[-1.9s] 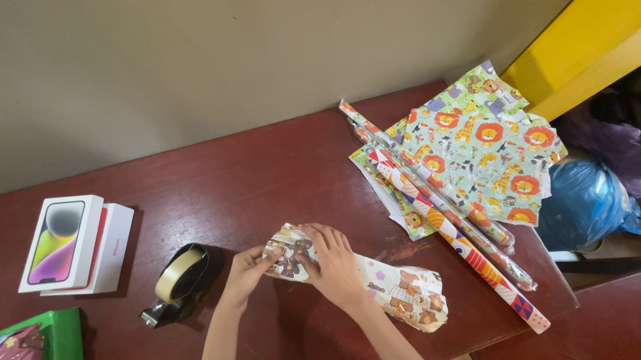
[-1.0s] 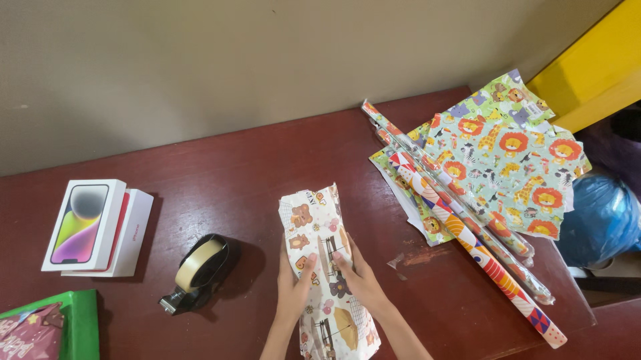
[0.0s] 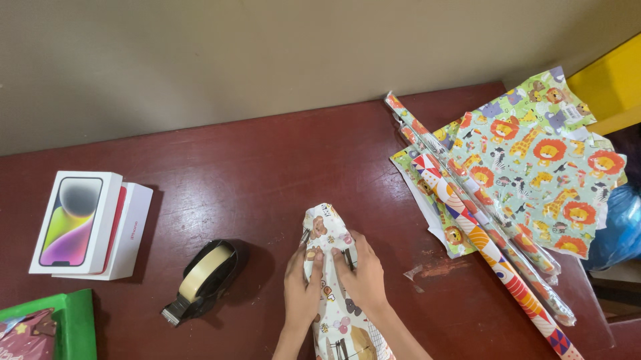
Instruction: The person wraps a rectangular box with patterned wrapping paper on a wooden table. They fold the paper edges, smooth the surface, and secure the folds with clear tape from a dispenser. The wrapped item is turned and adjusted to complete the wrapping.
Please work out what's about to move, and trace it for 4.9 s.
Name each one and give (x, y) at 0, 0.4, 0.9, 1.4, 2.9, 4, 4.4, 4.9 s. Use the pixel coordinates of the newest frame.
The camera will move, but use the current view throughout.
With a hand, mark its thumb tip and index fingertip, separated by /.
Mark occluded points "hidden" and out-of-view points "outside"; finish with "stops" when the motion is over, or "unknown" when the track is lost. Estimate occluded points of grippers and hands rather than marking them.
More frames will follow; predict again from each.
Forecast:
box wrapped in white bear-patterned paper: (339, 305) (344, 303) (343, 304) (346, 309) (345, 305) (381, 307) (375, 304) (377, 302)
left hand: (318, 257)/(312, 246) (319, 244)/(308, 239) (323, 241)/(317, 237) (326, 249)/(315, 230) (318, 238)/(321, 244) (307, 250)/(303, 234) (315, 249)/(311, 247) (317, 249)/(303, 229)
right hand: (335, 248)/(347, 231) (337, 249)/(344, 235) (338, 236)/(341, 237) (320, 223)/(319, 205) (347, 237)/(347, 234) (330, 251)/(330, 252) (331, 238)/(344, 249) (335, 239)/(347, 252)

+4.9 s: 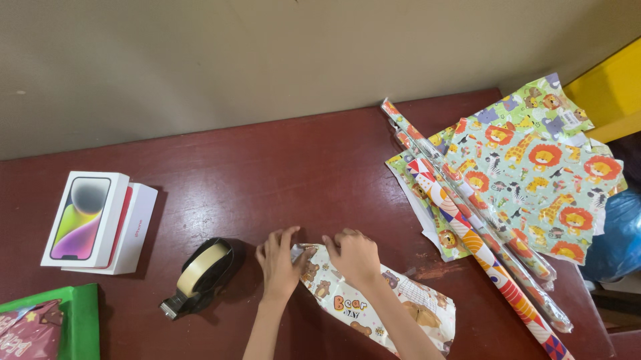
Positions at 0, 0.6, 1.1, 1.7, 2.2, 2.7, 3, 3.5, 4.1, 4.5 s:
box wrapped in white bear-patterned paper: (369, 301) (364, 303) (339, 284) (337, 286) (334, 287) stops
left hand: (310, 249)/(297, 230) (303, 250)/(301, 246) (280, 246)/(275, 231) (294, 243)/(297, 236) (286, 230)/(299, 232) (294, 244)/(291, 241) (297, 254)/(293, 249) (300, 251)/(307, 258) (303, 249)/(310, 254) (306, 253)/(292, 240)
right hand: (327, 240)/(340, 252) (325, 261)/(328, 258) (327, 232)/(325, 232) (323, 238)/(323, 228) (331, 236)/(332, 232) (340, 238)/(343, 232) (341, 239)/(341, 233) (337, 232)/(347, 247) (338, 237)/(339, 249) (335, 238)/(335, 241)

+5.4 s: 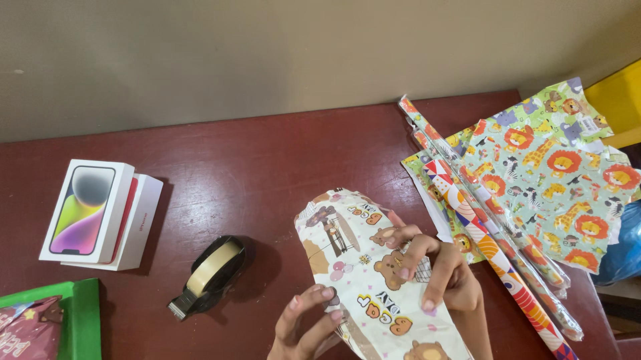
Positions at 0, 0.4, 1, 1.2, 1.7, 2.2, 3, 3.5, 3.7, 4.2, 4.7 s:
box wrapped in white bear-patterned paper: (376, 280) (371, 279) (340, 256) (339, 248) (336, 239) (354, 275) (347, 303) (345, 296) (345, 295) (343, 298) (344, 303)
left hand: (347, 335)/(343, 310) (351, 320)/(342, 306) (329, 291)/(328, 278) (338, 300)/(334, 277) (339, 294)/(336, 284) (340, 282)/(333, 270) (338, 297)/(327, 262) (333, 287)/(322, 255) (332, 282)/(305, 251) (311, 260)/(316, 256) (312, 266)/(298, 249)
right hand: (422, 306)/(438, 311) (412, 298)/(416, 291) (364, 290)/(364, 280) (365, 293)/(359, 273) (369, 283)/(358, 260) (370, 277)/(362, 258) (355, 282)/(351, 257) (350, 269)/(351, 249) (351, 263)/(348, 249) (348, 259)/(347, 247) (347, 255)/(357, 239)

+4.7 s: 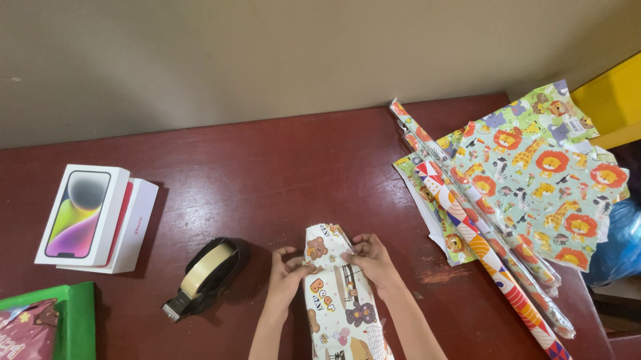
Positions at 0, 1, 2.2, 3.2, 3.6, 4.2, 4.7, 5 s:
left hand: (309, 267)/(295, 251) (317, 265)/(316, 253) (313, 234)/(314, 226) (317, 234)/(297, 239) (316, 234)/(295, 239) (314, 235)/(295, 239) (312, 236)/(294, 244) (314, 234)/(298, 239)
right hand: (343, 256)/(352, 240) (344, 248)/(343, 244) (339, 233)/(335, 221) (337, 238)/(328, 224) (328, 232)/(328, 233) stops

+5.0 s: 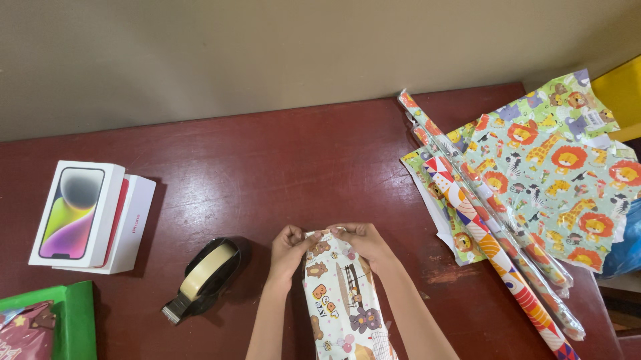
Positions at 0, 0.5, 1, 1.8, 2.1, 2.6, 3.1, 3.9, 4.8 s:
left hand: (318, 233)/(301, 239) (316, 241)/(318, 231) (314, 242)/(318, 236) (325, 250)/(320, 243) (325, 252)/(312, 243) (322, 246)/(323, 248) (321, 245)/(323, 247) (322, 246)/(323, 245) (324, 258)/(327, 245)
right hand: (333, 231)/(327, 231) (334, 230)/(328, 230) (335, 237)/(328, 232) (335, 250)/(327, 241) (330, 247)/(331, 246) (334, 248)/(332, 245) (337, 242)/(333, 242) (343, 251)/(343, 241) (349, 258)/(338, 253)

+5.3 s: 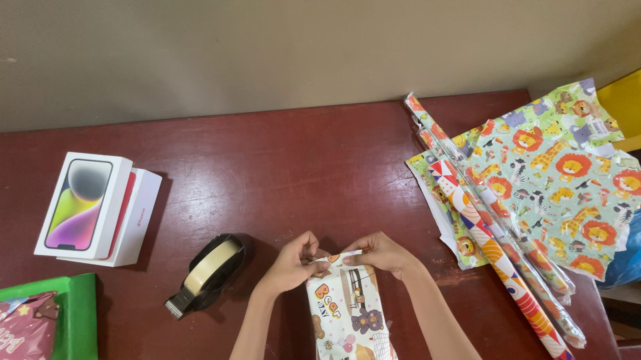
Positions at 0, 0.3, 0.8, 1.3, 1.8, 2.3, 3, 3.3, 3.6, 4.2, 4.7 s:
box wrapped in white bear-patterned paper: (347, 308) (345, 309) (343, 309) (342, 309) (339, 287) (341, 307) (338, 304) (341, 304) (338, 300) (339, 303) (316, 320)
left hand: (326, 263)/(311, 254) (323, 261)/(310, 256) (326, 263)/(330, 261) (323, 263)/(326, 262) (321, 259)/(325, 243) (323, 260)/(326, 257) (315, 248)/(315, 251) (318, 243)/(318, 250) (311, 238)/(317, 247) (297, 253)/(297, 244) (155, 303)/(146, 290)
right hand: (346, 262)/(343, 257) (345, 263)/(343, 259) (344, 262)/(340, 260) (342, 259)/(337, 259) (353, 254)/(342, 243) (346, 255)/(340, 253) (336, 246)/(336, 244) (336, 242)/(336, 243) (340, 239)/(339, 240) (338, 237)/(340, 234) (241, 282)/(240, 263)

